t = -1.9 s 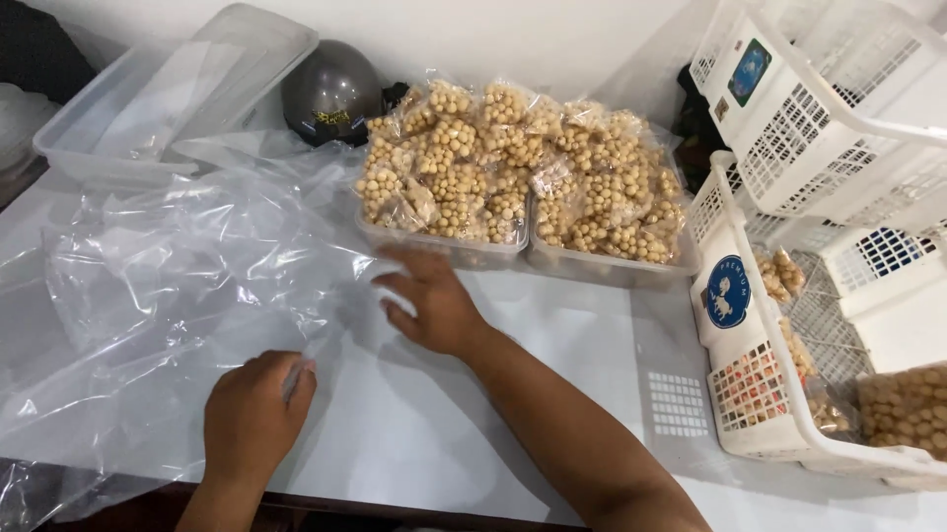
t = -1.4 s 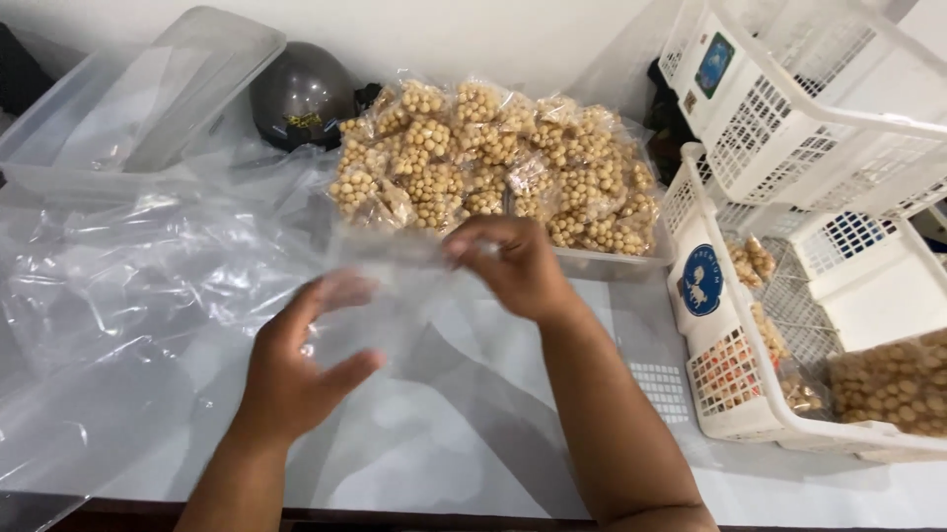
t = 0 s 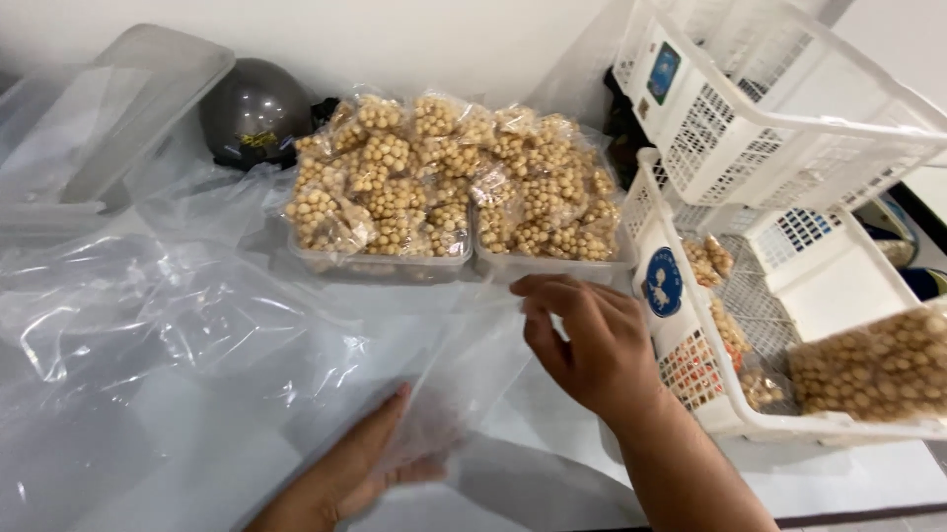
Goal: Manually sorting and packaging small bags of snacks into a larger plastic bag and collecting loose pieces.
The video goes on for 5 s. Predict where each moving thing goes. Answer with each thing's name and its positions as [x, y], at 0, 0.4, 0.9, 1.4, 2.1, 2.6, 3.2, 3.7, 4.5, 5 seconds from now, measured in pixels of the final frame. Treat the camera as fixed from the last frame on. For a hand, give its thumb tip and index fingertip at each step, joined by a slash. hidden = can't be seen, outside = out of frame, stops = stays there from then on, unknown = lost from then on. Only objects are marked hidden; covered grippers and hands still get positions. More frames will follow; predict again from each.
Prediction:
large clear plastic bag: [466, 377] [512, 369] [515, 412] [509, 442] [453, 397] [463, 381] [438, 371] [399, 338] [384, 318] [436, 301]
small snack packet: hidden hidden hidden hidden hidden hidden hidden hidden [528, 202] [521, 331]
left hand: [408, 386]/[448, 397] [423, 345]/[440, 331] [416, 363]/[425, 331] [420, 379]/[446, 341] [345, 306]/[373, 310] [355, 314]/[386, 317] [324, 304]/[343, 307] [286, 294]/[305, 295] [286, 298]/[300, 299] [297, 300]/[312, 300]
right hand: [530, 302]/[534, 309] [683, 464]/[584, 423] [582, 419]/[540, 380] [468, 455]/[441, 384] [382, 413]/[349, 388] [384, 405]/[351, 376] [401, 376]/[376, 322] [451, 393]/[397, 370] [572, 195]/[566, 195] [580, 325]/[568, 326]

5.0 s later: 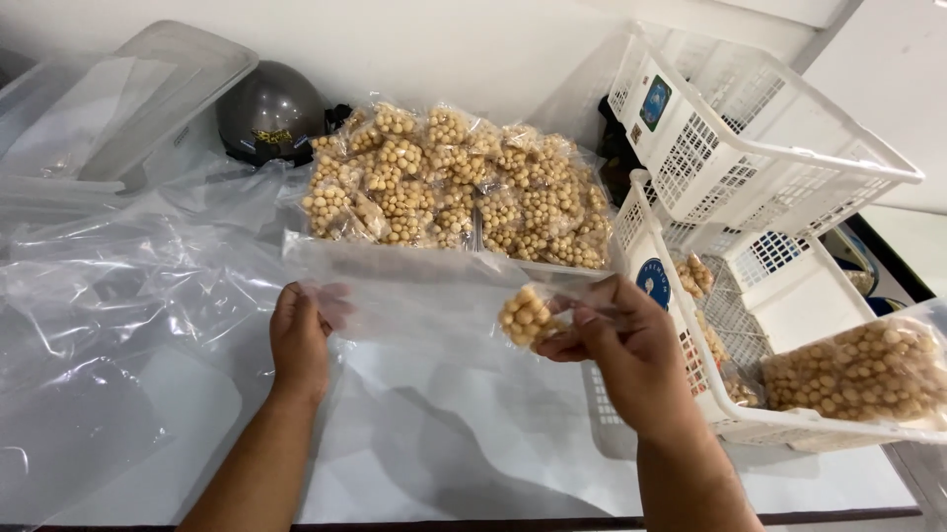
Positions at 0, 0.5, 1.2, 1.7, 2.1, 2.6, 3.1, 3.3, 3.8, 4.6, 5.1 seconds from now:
large clear plastic bag: [436, 300] [480, 345] [474, 355] [482, 362] [498, 345] [521, 378] [521, 369] [526, 356] [463, 290] [442, 261] [451, 270]
small snack packet: [527, 318] [443, 371] [429, 353] [435, 368] [440, 325] [430, 359] [425, 367] [422, 363] [389, 321] [373, 309] [379, 312]
small snack packet: hidden hidden hidden hidden hidden hidden hidden hidden hidden [585, 169] [544, 281]
left hand: [308, 288]/[322, 290] [367, 302]/[385, 302] [369, 300]/[383, 308] [378, 306]/[390, 309] [384, 300]/[402, 310] [426, 329]/[447, 331] [434, 345]/[452, 333] [437, 362]/[446, 337] [375, 316]/[397, 299] [341, 289]/[381, 284] [347, 289]/[392, 285]
right hand: [581, 312]/[570, 314] [477, 360]/[477, 369] [466, 362]/[441, 344] [453, 380]/[439, 357] [465, 332]/[454, 329] [441, 365]/[443, 357] [424, 384]/[396, 368] [439, 361]/[413, 360] [600, 299]/[567, 324] [591, 144]/[603, 171] [545, 287]/[545, 258]

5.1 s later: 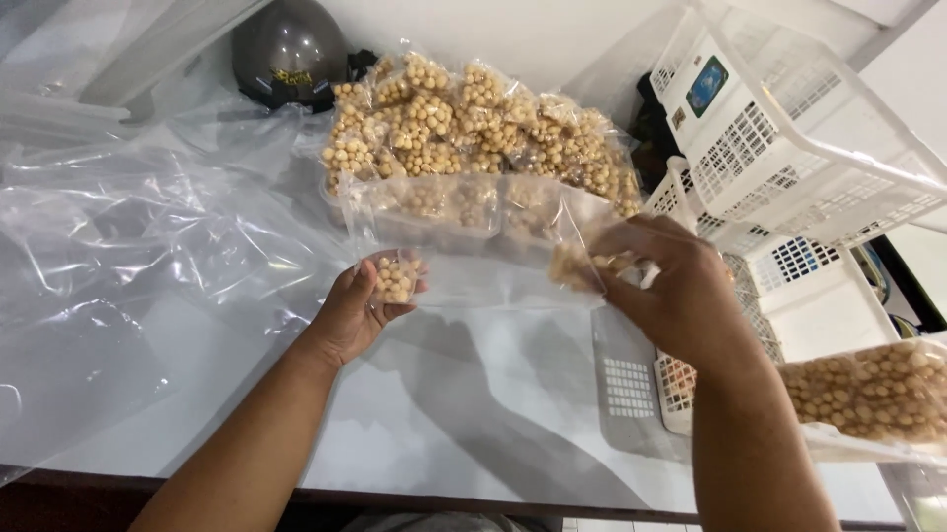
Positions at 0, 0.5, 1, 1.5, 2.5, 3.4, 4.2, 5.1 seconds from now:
large clear plastic bag: [473, 244] [474, 239] [522, 297] [527, 317] [487, 283] [451, 244] [490, 287] [514, 317]
small snack packet: [395, 279] [391, 278] [420, 306] [421, 326] [387, 292] [370, 278] [399, 297] hidden
small snack packet: [582, 267] [582, 237] [472, 315] [438, 326] [401, 287] [380, 276] [408, 293] hidden
small snack packet: hidden hidden hidden hidden hidden [579, 144] [491, 308] [419, 316]
left hand: [365, 253]/[410, 253] [364, 257]/[406, 253] [405, 281]/[436, 282] [418, 297]/[446, 297] [363, 265]/[409, 250] [320, 247]/[380, 238] [377, 274]/[416, 258] [414, 285]/[443, 281]
right hand: [582, 274]/[585, 243] [593, 267]/[596, 243] [505, 342]/[508, 318] [465, 344]/[428, 309] [574, 351]/[518, 333] [569, 154]/[587, 154] [516, 322]/[503, 294] [431, 304]/[410, 300]

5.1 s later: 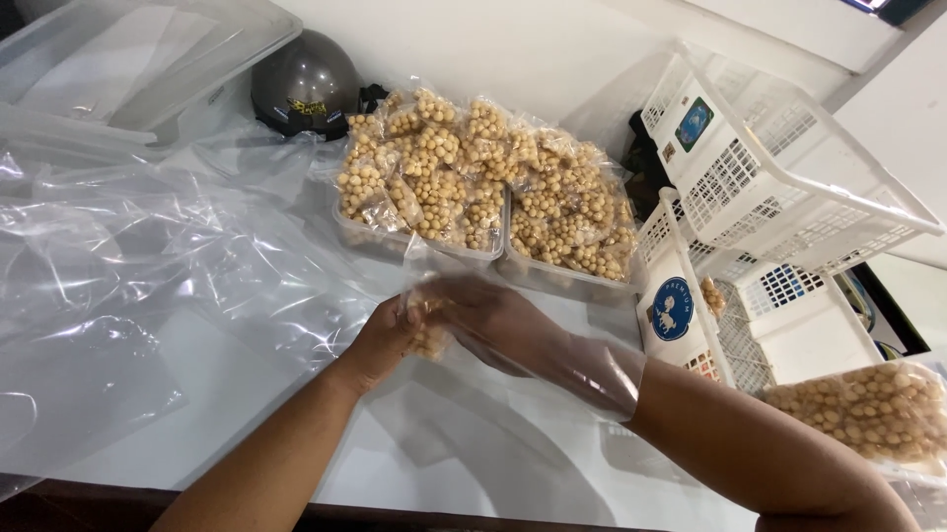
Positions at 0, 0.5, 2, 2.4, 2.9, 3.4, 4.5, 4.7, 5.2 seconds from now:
large clear plastic bag: [518, 332] [514, 327] [468, 276] [460, 277] [473, 290] [478, 294] [508, 320] stops
small snack packet: [429, 328] [423, 332] [400, 290] [393, 290] [407, 297] hidden hidden hidden hidden
small snack packet: hidden hidden [616, 289] [648, 269] [512, 301] [428, 276] [401, 300] [408, 304] [411, 305]
left hand: [424, 299]/[449, 298] [413, 298]/[439, 301] [358, 262]/[402, 261] [351, 278]/[392, 256] [364, 279]/[407, 264] [379, 276]/[416, 263] [421, 308]/[436, 288] [423, 310]/[437, 282] [442, 333]/[434, 279]
right hand: [441, 316]/[421, 313] [451, 364]/[422, 303] [642, 256]/[640, 262] [687, 228]/[686, 242] [562, 276]/[539, 289] [474, 289]/[462, 270] [434, 319]/[406, 297] [436, 312]/[409, 291] [438, 324]/[404, 282]

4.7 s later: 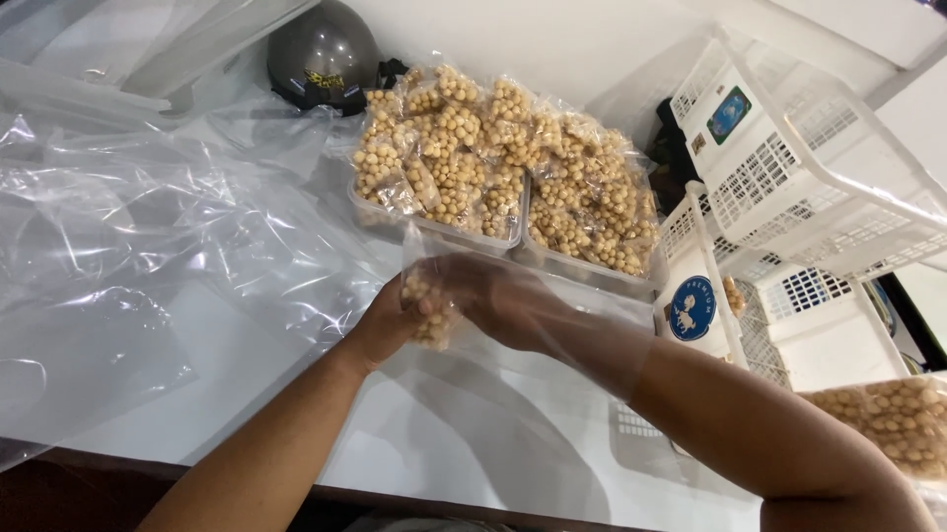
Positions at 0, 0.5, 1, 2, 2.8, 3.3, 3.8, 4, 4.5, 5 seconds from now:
large clear plastic bag: [521, 310] [524, 316] [529, 316] [505, 276] [489, 270] [490, 279] [506, 292] [509, 294] [518, 310] [519, 306]
small snack packet: [423, 293] [426, 294] [439, 299] [422, 279] [414, 275] [419, 281] [422, 287] [425, 289] hidden hidden
small snack packet: hidden hidden hidden hidden [630, 247] [631, 291] [543, 315] [555, 317] [478, 292] [446, 275]
left hand: [438, 299]/[452, 270] [456, 324]/[450, 268] [420, 279]/[449, 264] [386, 256]/[426, 256] [368, 243]/[410, 239] [371, 249]/[419, 238] [381, 256]/[430, 245] [386, 263]/[431, 247] [397, 272]/[443, 251] [390, 271]/[425, 251]
right hand: [451, 302]/[425, 279] [453, 314]/[421, 271] [482, 326]/[441, 271] [632, 277]/[622, 290] [626, 240]/[671, 219] [658, 267]/[653, 275] [578, 309]/[579, 301] [597, 305]/[593, 300] [553, 300]/[517, 283] [508, 334]/[504, 260]

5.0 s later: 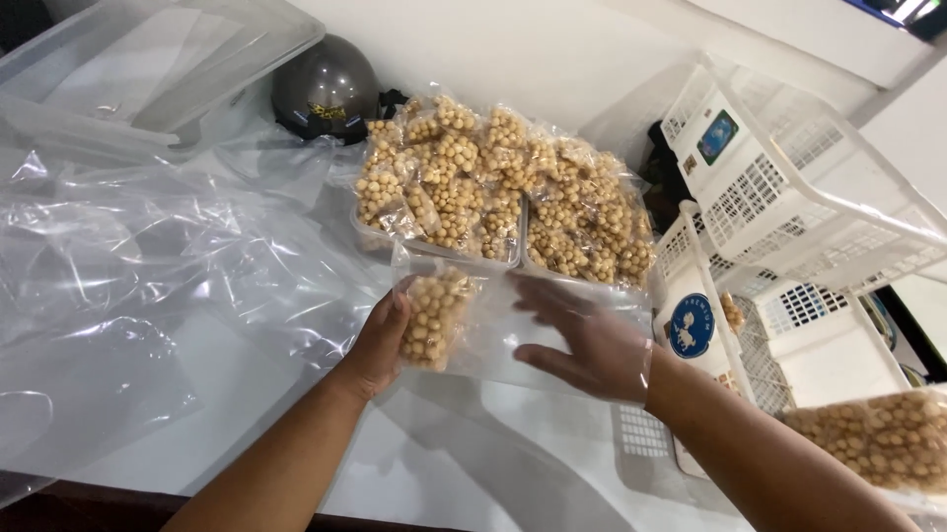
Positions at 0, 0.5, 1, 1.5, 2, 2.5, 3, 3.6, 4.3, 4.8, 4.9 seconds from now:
large clear plastic bag: [521, 325] [529, 344] [526, 331] [525, 328] [470, 266] [474, 273] [498, 322] [536, 367] [520, 382] [529, 370] [542, 373]
small snack packet: [448, 296] [441, 320] [442, 310] [436, 301] hidden hidden hidden hidden hidden hidden hidden
small snack packet: hidden hidden hidden hidden [614, 253] [635, 225] [593, 341] [497, 342] [463, 347] [462, 335] [468, 339]
left hand: [394, 294]/[427, 273] [415, 308]/[448, 290] [411, 298]/[446, 280] [406, 295]/[448, 292] [345, 261]/[388, 247] [355, 262]/[395, 251] [383, 291]/[419, 276] [442, 342]/[474, 304] [430, 319]/[456, 302] [449, 342]/[426, 263] [465, 380]/[451, 298]
right hand: [511, 353]/[506, 281] [495, 341]/[457, 314] [508, 360]/[466, 308] [509, 362]/[463, 307] [597, 261]/[596, 247] [656, 216]/[648, 210] [612, 340]/[609, 311] [517, 349]/[510, 335] [489, 350]/[475, 340] [499, 336]/[486, 349] [510, 343]/[498, 355]

